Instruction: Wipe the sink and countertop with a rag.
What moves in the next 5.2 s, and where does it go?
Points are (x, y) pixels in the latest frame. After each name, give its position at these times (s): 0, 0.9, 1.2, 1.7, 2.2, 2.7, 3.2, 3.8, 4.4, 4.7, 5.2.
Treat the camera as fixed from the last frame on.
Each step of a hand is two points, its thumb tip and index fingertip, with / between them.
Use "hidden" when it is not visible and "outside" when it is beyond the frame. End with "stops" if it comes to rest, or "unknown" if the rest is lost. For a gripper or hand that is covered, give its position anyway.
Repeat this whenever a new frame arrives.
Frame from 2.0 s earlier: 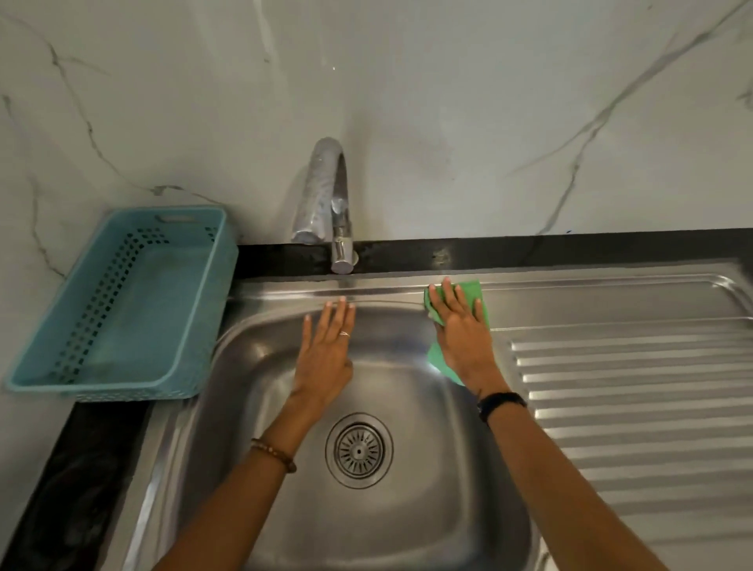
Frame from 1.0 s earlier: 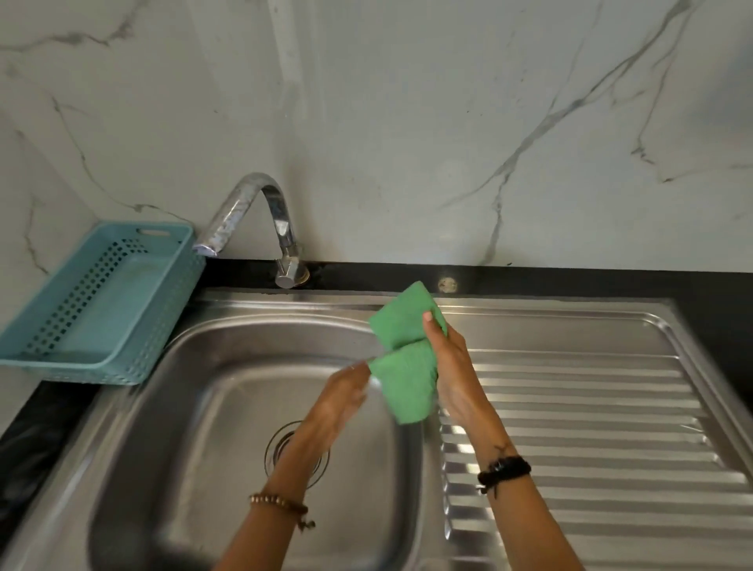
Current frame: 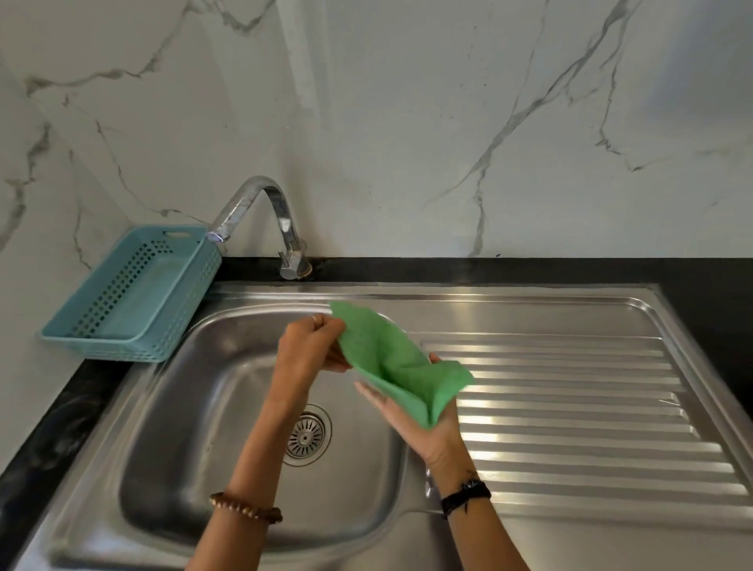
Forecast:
green cleaning cloth: (397, 363) (446, 333) (416, 313) (565, 335) (459, 331) (573, 343) (550, 329) (604, 345) (655, 356) (641, 329) (658, 359)
left hand: (338, 325)/(346, 337) (361, 313)/(365, 284) (358, 308)/(365, 270) (360, 314)/(373, 282) (366, 310)/(374, 289) (426, 351)/(415, 306) (477, 380)/(430, 324) (589, 413)/(542, 337) (613, 420)/(571, 346) (616, 422)/(576, 348) (555, 407)/(508, 351)
right hand: (415, 354)/(380, 354) (404, 341)/(417, 301) (369, 317)/(374, 283) (529, 318)/(533, 292) (424, 316)/(428, 293) (539, 323)/(542, 303) (515, 327)/(506, 304) (560, 335)/(554, 309) (625, 339)/(641, 316) (618, 316)/(634, 292) (628, 339)/(640, 317)

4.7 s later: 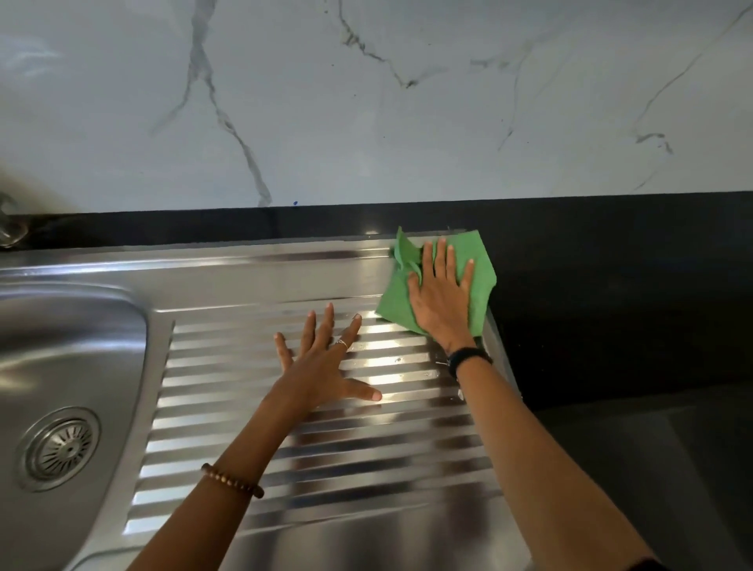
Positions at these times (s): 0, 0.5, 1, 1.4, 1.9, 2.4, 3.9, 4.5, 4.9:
green cleaning cloth: (438, 283) (447, 315) (240, 338) (189, 349) (322, 361) (443, 358) (198, 413) (444, 385) (216, 373)
left hand: (379, 396)/(357, 313) (311, 389)/(270, 325) (220, 437)/(128, 380) (188, 462)/(93, 399) (281, 452)/(200, 387) (347, 470)/(299, 387) (166, 497)/(42, 467) (251, 513)/(184, 426) (224, 503)/(142, 438)
right hand: (413, 271)/(434, 241) (418, 296)/(437, 270) (196, 327)/(227, 294) (134, 362)/(136, 322) (279, 357)/(288, 321) (419, 346)/(433, 313) (148, 421)/(157, 374) (416, 367)/(437, 337) (161, 381)/(177, 352)

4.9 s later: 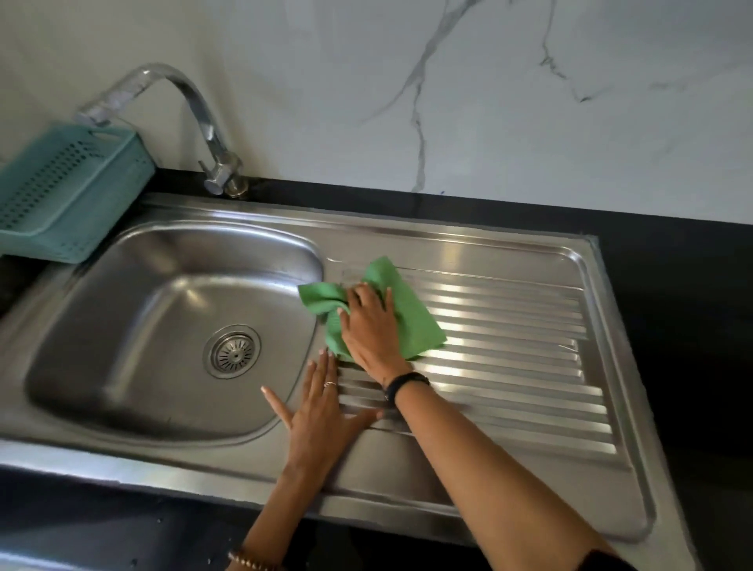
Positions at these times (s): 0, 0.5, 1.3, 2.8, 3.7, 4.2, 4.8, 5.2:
green cleaning cloth: (375, 313) (427, 324) (569, 377) (578, 413) (593, 412) (598, 414) (351, 378) (461, 430)
left hand: (385, 404)/(327, 345) (390, 401)/(342, 339) (511, 448)/(490, 380) (474, 460)/(433, 386) (498, 490)/(488, 413) (441, 462)/(408, 393) (339, 467)/(279, 384) (393, 485)/(345, 392)
right hand: (340, 309)/(347, 292) (394, 322)/(399, 292) (549, 357)/(565, 332) (543, 397)/(557, 362) (569, 407)/(576, 366) (555, 391)/(569, 360) (306, 383)/(312, 348) (423, 427)/(426, 383)

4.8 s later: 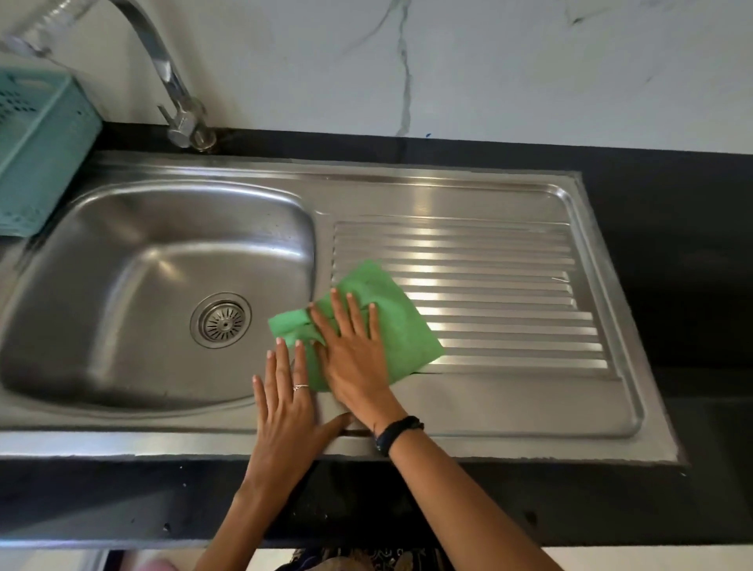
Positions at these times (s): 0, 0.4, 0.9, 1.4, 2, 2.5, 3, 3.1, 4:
green cleaning cloth: (359, 328) (471, 364) (509, 380) (438, 383) (614, 426) (467, 397) (224, 401) (219, 417) (127, 422)
left hand: (362, 410)/(290, 340) (415, 420)/(360, 340) (368, 418)/(332, 370) (369, 429)/(329, 371) (413, 440)/(392, 386) (295, 445)/(271, 394) (148, 431)/(142, 386) (133, 422)/(133, 382) (17, 421)/(5, 385)
right hand: (314, 338)/(314, 303) (435, 366)/(434, 325) (461, 381)/(466, 337) (407, 410)/(388, 373) (586, 437)/(569, 398) (430, 433)/(408, 407) (186, 436)/(166, 401) (208, 442)/(185, 394) (97, 440)/(127, 395)

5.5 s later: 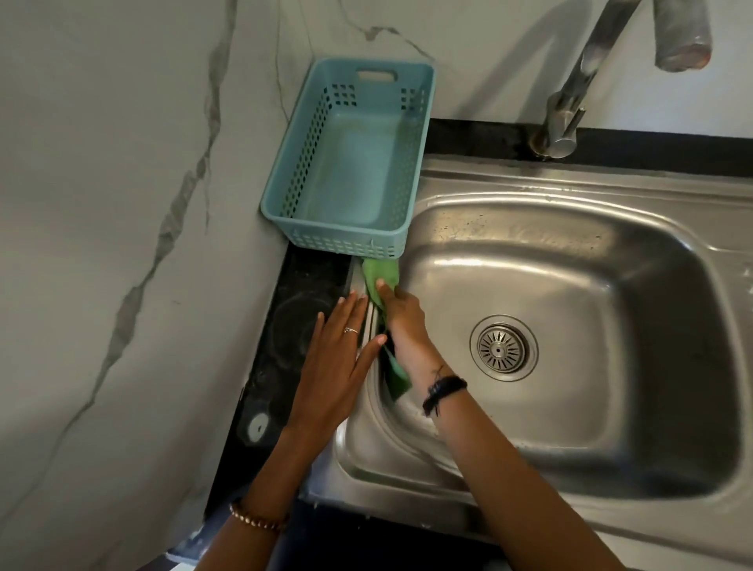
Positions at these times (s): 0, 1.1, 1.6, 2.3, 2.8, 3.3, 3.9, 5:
green cleaning cloth: (385, 316) (423, 242) (431, 217) (540, 247) (526, 249) (508, 227) (684, 242) (719, 354)
left hand: (379, 331)/(364, 288) (401, 333)/(396, 291) (400, 329)/(398, 286) (440, 307)/(441, 264) (511, 225)/(506, 189) (438, 204)/(428, 177) (465, 248)/(461, 203) (546, 498)/(523, 430)
right hand: (378, 280)/(371, 285) (436, 198)/(448, 211) (435, 193)/(439, 209) (573, 233)/(569, 225) (590, 267)/(534, 250) (467, 240)/(474, 190) (631, 268)/(592, 249) (655, 386)/(642, 361)

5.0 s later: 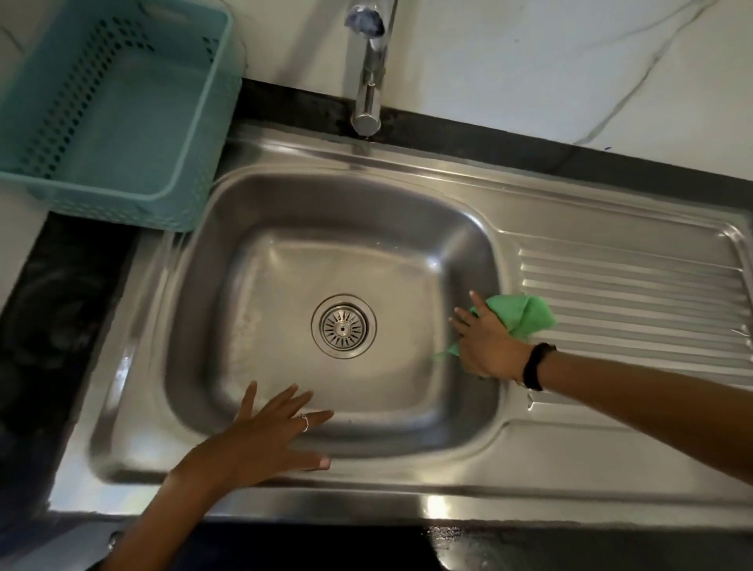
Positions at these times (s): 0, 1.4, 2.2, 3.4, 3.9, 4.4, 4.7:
green cleaning cloth: (506, 321) (286, 431) (233, 278) (340, 382) (351, 405) (343, 376) (331, 365)
left hand: (327, 468)/(335, 404) (201, 428)/(155, 340) (163, 321)/(170, 307) (227, 323)/(259, 323) (281, 378)/(298, 348) (322, 386)/(363, 340) (294, 337)/(302, 326)
right hand: (459, 353)/(456, 331) (241, 400)/(257, 408) (223, 256)/(242, 251) (432, 302)/(396, 331) (417, 342)/(384, 356) (331, 318)/(319, 328) (332, 331)/(311, 312)

